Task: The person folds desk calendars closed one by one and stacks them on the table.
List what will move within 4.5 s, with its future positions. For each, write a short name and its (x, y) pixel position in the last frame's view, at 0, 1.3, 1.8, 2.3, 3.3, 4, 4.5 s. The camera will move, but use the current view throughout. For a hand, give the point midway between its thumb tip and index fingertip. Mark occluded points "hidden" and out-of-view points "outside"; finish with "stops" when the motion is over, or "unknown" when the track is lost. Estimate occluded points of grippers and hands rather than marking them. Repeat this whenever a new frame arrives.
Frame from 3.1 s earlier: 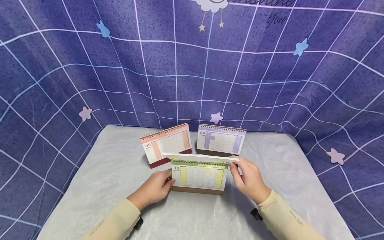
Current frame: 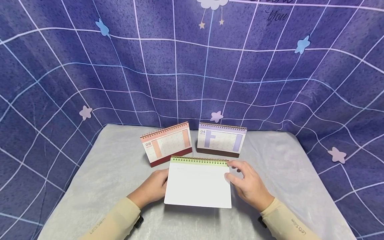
right hand: (225, 175) (224, 177) (224, 176) (223, 176) (226, 168) (226, 167) (215, 160)

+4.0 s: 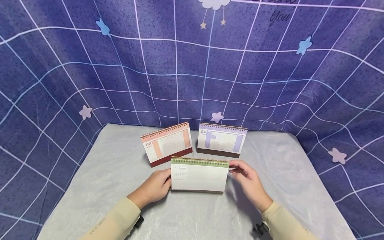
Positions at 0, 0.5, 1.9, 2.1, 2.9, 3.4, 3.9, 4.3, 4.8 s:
green desk calendar with tan cardboard base: (199, 176) (200, 176) (201, 179) (201, 180) (200, 181) (201, 182) (202, 180) (204, 178) (207, 173)
left hand: (173, 175) (172, 175) (173, 176) (174, 175) (172, 180) (167, 187) (166, 182) (171, 178) (174, 175)
right hand: (227, 168) (215, 161) (209, 163) (209, 166) (207, 180) (207, 188) (210, 185) (212, 180) (216, 167)

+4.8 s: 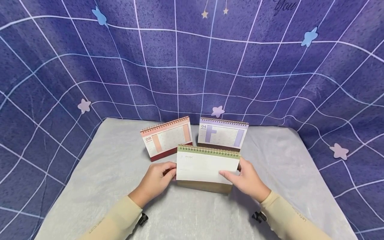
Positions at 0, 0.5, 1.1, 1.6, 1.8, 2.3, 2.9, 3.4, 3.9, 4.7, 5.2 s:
green desk calendar with tan cardboard base: (207, 168) (209, 166) (212, 164) (212, 165) (211, 166) (210, 165) (211, 167) (217, 169) (226, 170) (225, 178) (224, 182)
left hand: (174, 170) (177, 168) (185, 172) (186, 174) (185, 174) (184, 173) (186, 175) (192, 177) (200, 178) (199, 188) (196, 192)
right hand: (216, 163) (222, 156) (224, 154) (225, 155) (225, 155) (225, 159) (225, 163) (229, 167) (237, 170) (237, 178) (234, 180)

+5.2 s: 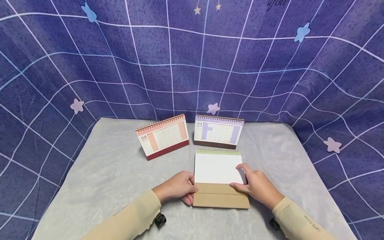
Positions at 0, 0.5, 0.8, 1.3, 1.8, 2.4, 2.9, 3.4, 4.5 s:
left hand: (193, 190) (192, 191) (192, 191) (190, 191) (190, 191) (187, 172) (186, 148) (189, 138) (192, 135)
right hand: (230, 177) (229, 179) (228, 179) (228, 181) (228, 182) (233, 168) (238, 154) (238, 142) (240, 123)

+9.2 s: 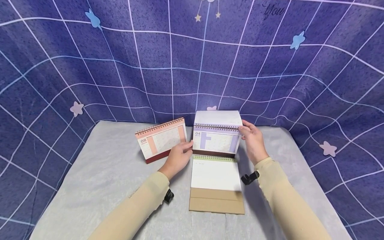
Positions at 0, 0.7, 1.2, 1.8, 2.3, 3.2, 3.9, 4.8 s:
right hand: (237, 124) (235, 126) (236, 126) (236, 127) (236, 127) (235, 129) stops

